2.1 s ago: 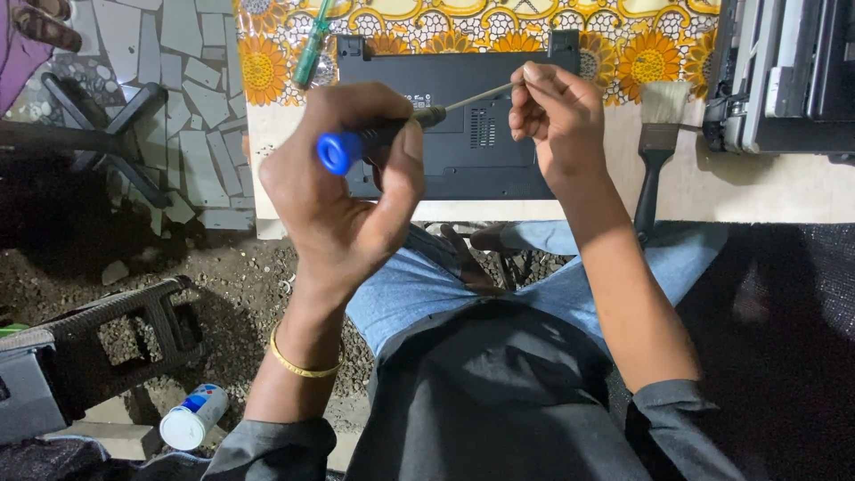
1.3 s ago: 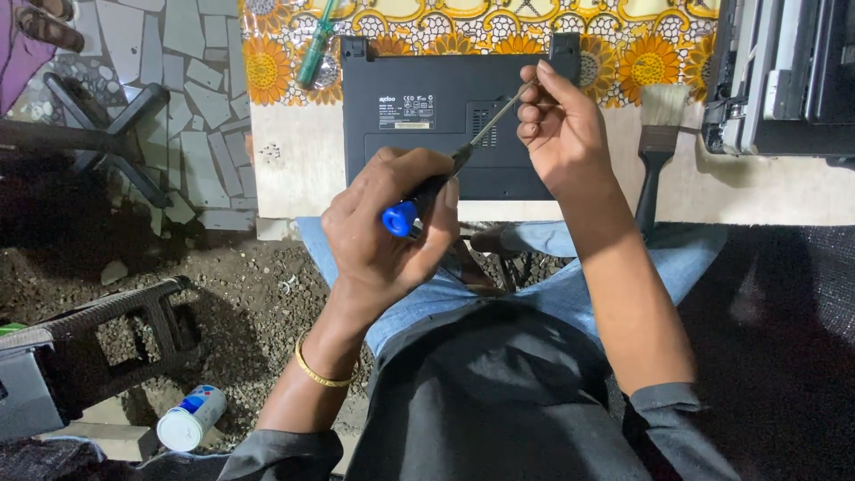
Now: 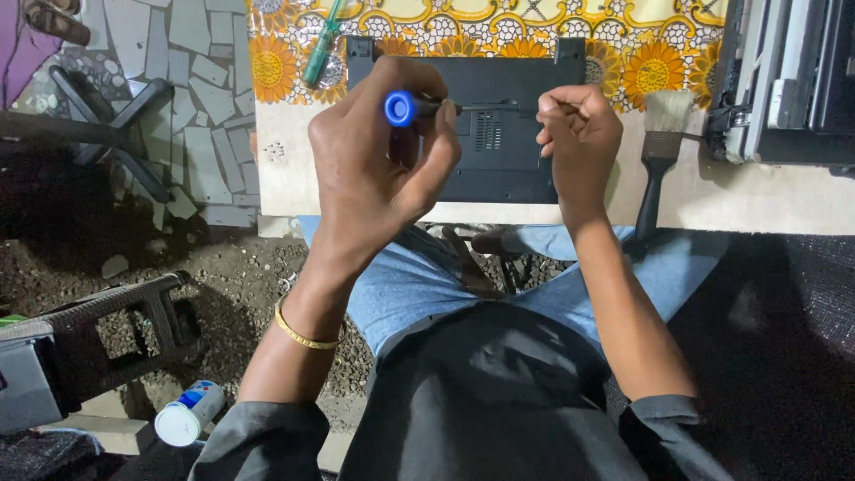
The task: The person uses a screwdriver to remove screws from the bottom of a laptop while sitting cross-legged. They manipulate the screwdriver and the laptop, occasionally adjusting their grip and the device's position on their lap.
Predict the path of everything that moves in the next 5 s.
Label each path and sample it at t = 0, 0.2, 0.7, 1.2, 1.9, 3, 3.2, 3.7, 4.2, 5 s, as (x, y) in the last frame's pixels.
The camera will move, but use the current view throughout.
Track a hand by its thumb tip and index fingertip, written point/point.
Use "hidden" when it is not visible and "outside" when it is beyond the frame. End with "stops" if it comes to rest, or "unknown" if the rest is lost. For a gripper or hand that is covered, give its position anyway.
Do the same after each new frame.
black screwdriver with blue cap: (446, 108) (448, 106) (488, 52) (576, 5) (535, 27) outside (543, 23) (550, 10) outside outside
left hand: (451, 106)/(438, 111) (450, 102)/(439, 108) (502, 74)/(494, 70) (550, 50)/(560, 24) (534, 74)/(524, 34) (537, 45)/(551, 14) (557, 61)/(558, 9) (548, 41)/(546, 4) (561, 31)/(567, 14) (533, 25)/outside
right hand: (546, 101)/(545, 103) (547, 101)/(546, 103) (561, 85)/(554, 16) (542, 31)/(556, 33) (489, 30)/(534, 14) (522, 18)/outside (522, 2)/outside (517, 8)/outside outside outside

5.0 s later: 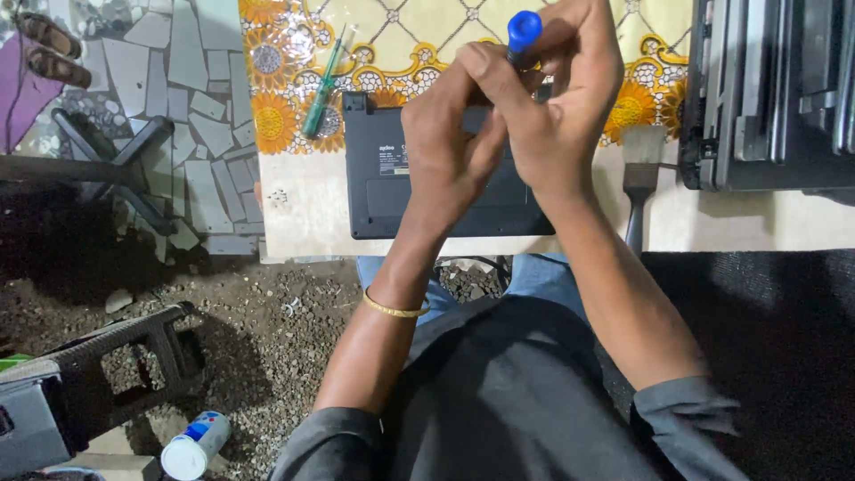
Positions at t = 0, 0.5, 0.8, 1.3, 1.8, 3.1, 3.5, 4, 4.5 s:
black screwdriver with blue cap: (518, 51) (511, 67) (520, 70) (524, 96) (470, 114) (352, 266) (366, 273) (376, 277) (408, 305)
left hand: (505, 99)/(508, 61) (499, 98)/(504, 82) (508, 100)/(509, 72) (526, 122)/(529, 91) (487, 143)/(484, 123) (326, 289)/(330, 267) (338, 296)/(347, 274) (341, 303)/(356, 282) (396, 347)/(408, 324)
right hand: (474, 52)/(533, 55) (488, 82)/(519, 42) (500, 71)/(541, 62) (499, 83)/(531, 84) (479, 154)/(514, 88) (548, 114)/(550, 110) (525, 174)/(527, 152) (534, 176)/(540, 152) (534, 179)/(538, 157)

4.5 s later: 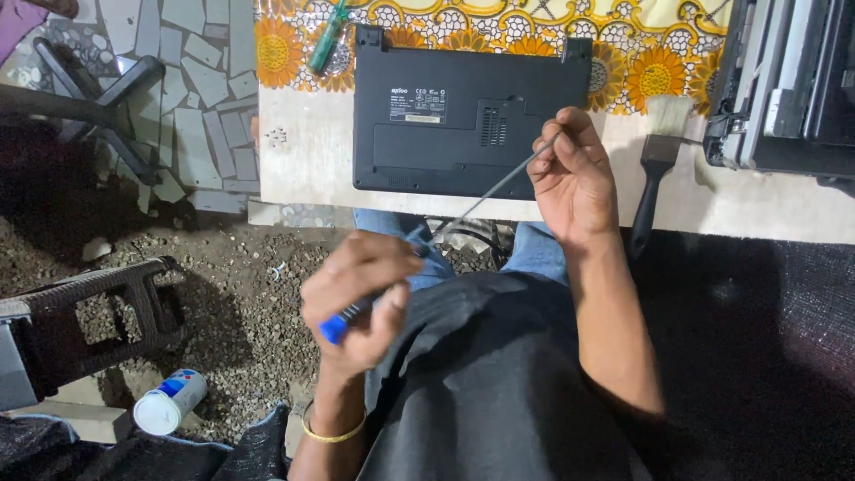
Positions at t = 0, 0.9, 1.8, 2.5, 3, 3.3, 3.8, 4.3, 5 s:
black screwdriver with blue cap: (422, 249) (422, 243) (442, 254) (548, 251) (572, 185) (583, 190) (578, 187) (583, 200) (595, 205)
left hand: (406, 290)/(419, 270) (406, 276)/(418, 262) (446, 259)/(455, 252) (539, 258)/(569, 214) (574, 200)/(558, 172) (580, 215)/(591, 175) (576, 199)/(589, 166) (575, 211)/(593, 173) (597, 224)/(598, 195)
right hand: (560, 140)/(566, 117) (536, 144)/(532, 128) (616, 145)/(605, 154) (547, 268)/(535, 216) (568, 191)/(577, 148) (562, 207)/(579, 164) (571, 194)/(579, 141) (572, 219)/(578, 167) (559, 248)/(593, 167)

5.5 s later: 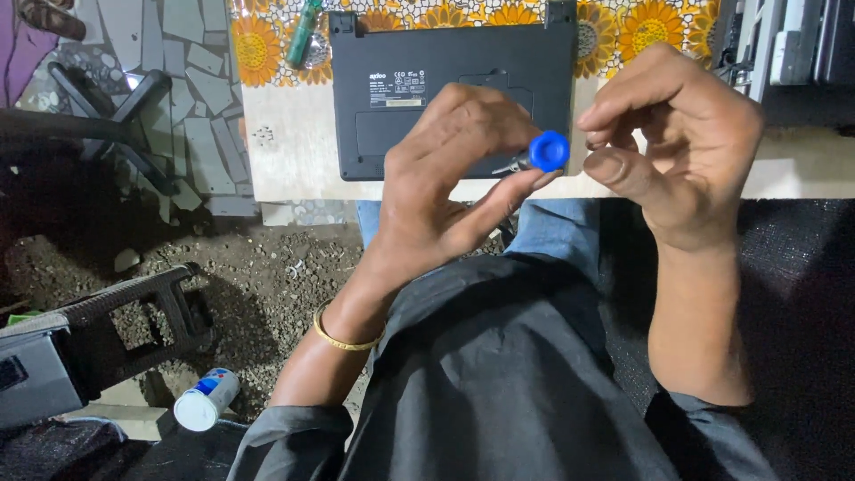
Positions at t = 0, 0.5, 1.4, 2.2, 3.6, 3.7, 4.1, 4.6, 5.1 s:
black screwdriver with blue cap: (532, 158) (357, 118) (322, 150) (308, 155) (362, 203) (353, 203) (223, 204) (204, 221) (217, 207)
left hand: (550, 171)/(536, 149) (354, 106)/(346, 108) (270, 135)/(267, 127) (236, 152)/(247, 125) (350, 233)/(348, 206) (338, 233)/(336, 207) (203, 230)/(197, 213) (181, 231)/(184, 221) (205, 212)/(203, 199)
right hand: (587, 153)/(594, 119) (516, 149)/(510, 114) (499, 153)/(491, 152) (505, 155)/(494, 150) (515, 126)/(510, 120) (509, 126)/(503, 121) (493, 140)/(478, 142) (477, 154)/(474, 151) (477, 155)/(474, 153)

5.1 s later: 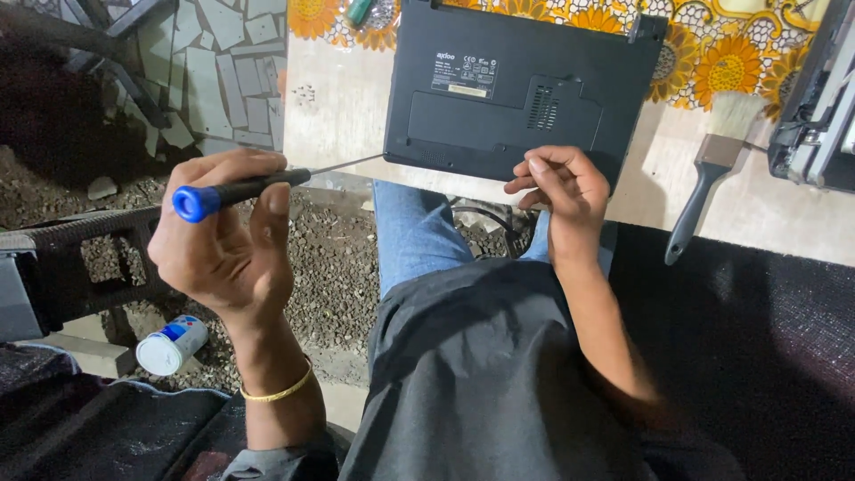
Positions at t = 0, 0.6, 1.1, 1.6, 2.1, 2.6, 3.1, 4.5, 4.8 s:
black screwdriver with blue cap: (286, 180) (323, 184) (312, 179) (335, 177) (317, 196) (335, 183) (282, 186) (252, 196) (263, 188)
left hand: (277, 186)/(268, 168) (329, 193)/(338, 171) (319, 193)/(342, 173) (331, 202)/(347, 176) (331, 188)/(315, 221) (349, 191)/(351, 178) (303, 180)/(315, 166) (220, 200)/(242, 192) (231, 192)/(254, 182)
right hand: (533, 162)/(528, 159) (329, 208)/(296, 145) (266, 208)/(239, 182) (314, 201)/(280, 175) (304, 219)/(253, 183) (296, 198)/(307, 186) (385, 155)/(397, 122) (735, 27)/(732, 19) (712, 73)/(729, 53)

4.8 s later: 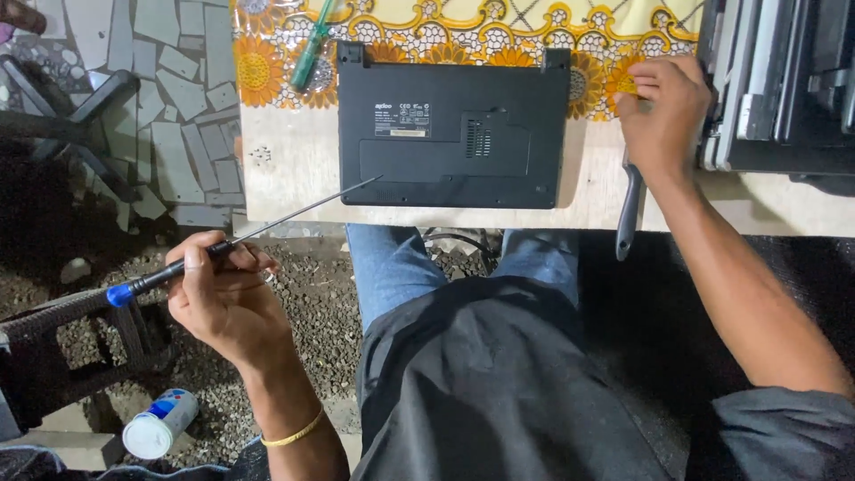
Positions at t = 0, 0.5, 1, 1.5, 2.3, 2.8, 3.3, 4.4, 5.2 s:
black screwdriver with blue cap: (224, 247) (228, 259) (236, 263) (435, 254) (471, 252) (478, 255) (478, 256) (464, 255) (466, 256)
left hand: (194, 255)/(215, 243) (198, 268)/(217, 255) (205, 271)/(225, 259) (423, 278)/(431, 253) (470, 277)/(480, 253) (474, 283)/(488, 260) (474, 284)/(487, 261) (460, 281)/(467, 260) (460, 283)/(467, 260)
right hand: (620, 88)/(628, 69) (640, 71)/(631, 73) (650, 54)/(645, 57) (562, 107)/(553, 95) (561, 120)/(553, 107) stops

